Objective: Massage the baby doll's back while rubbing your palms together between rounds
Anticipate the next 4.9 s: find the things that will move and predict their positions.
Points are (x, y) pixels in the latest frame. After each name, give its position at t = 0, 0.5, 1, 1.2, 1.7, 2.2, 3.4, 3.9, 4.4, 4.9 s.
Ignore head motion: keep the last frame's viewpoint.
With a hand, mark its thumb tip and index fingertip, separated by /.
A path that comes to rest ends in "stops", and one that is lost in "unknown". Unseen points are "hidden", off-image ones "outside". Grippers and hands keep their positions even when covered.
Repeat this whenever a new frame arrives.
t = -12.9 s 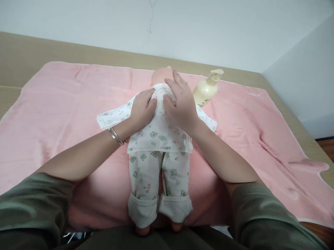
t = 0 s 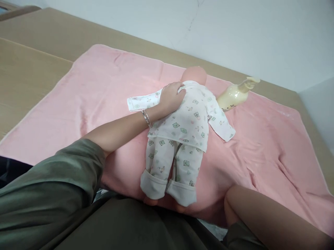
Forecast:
left hand: (181, 89)/(186, 89) (182, 90)/(186, 87) (182, 90)/(186, 88) (180, 89)/(185, 90) (175, 89)/(183, 86) (176, 91)/(181, 89) (177, 91)/(182, 89) (178, 91)/(182, 89) (179, 89)/(185, 87) (188, 95)/(187, 87)

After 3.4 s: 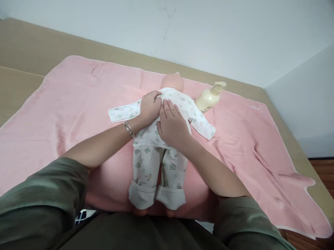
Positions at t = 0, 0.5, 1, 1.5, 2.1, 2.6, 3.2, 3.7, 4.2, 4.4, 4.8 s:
left hand: (157, 98)/(163, 95) (158, 98)/(163, 95) (159, 96)/(165, 93) (168, 100)/(167, 93) (169, 108)/(170, 103) (169, 109)/(168, 98) (169, 104)/(172, 97) (165, 98)/(167, 95) (164, 100)/(166, 99) (168, 106)/(169, 98) (165, 98)/(166, 101)
right hand: (160, 118)/(161, 102) (166, 110)/(169, 97) (170, 106)/(174, 94) (172, 102)/(176, 92) (171, 108)/(181, 96) (173, 100)/(179, 90) (173, 100)/(178, 92) (171, 107)/(174, 95) (170, 110)/(171, 100) (173, 102)/(175, 95) (168, 108)/(172, 96)

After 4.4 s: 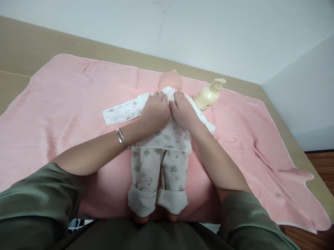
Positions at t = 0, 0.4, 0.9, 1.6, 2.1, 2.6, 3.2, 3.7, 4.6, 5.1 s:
left hand: (167, 105)/(167, 97) (163, 97)/(164, 100) (163, 99)/(165, 93) (164, 97)/(166, 96) (168, 106)/(168, 97) (169, 105)/(167, 93) (162, 98)/(164, 93) (160, 98)/(164, 93) (161, 99)/(166, 95) (159, 73)/(153, 63)
right hand: (172, 101)/(173, 94) (167, 107)/(170, 95) (171, 100)/(173, 96) (169, 104)/(171, 94) (173, 104)/(174, 95) (174, 99)/(176, 94) (169, 101)/(170, 90) (166, 106)/(165, 93) (167, 102)/(166, 88) (220, 77)/(217, 53)

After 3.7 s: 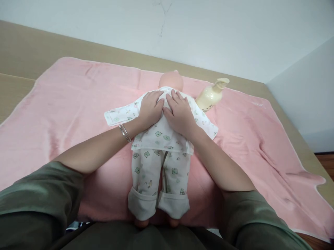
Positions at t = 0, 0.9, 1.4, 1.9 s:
left hand: (161, 98)/(165, 93) (162, 100)/(167, 96) (159, 74)/(154, 63) (194, 56)/(209, 75)
right hand: (166, 107)/(165, 94) (168, 103)/(166, 88) (222, 76)/(219, 51) (201, 75)/(205, 64)

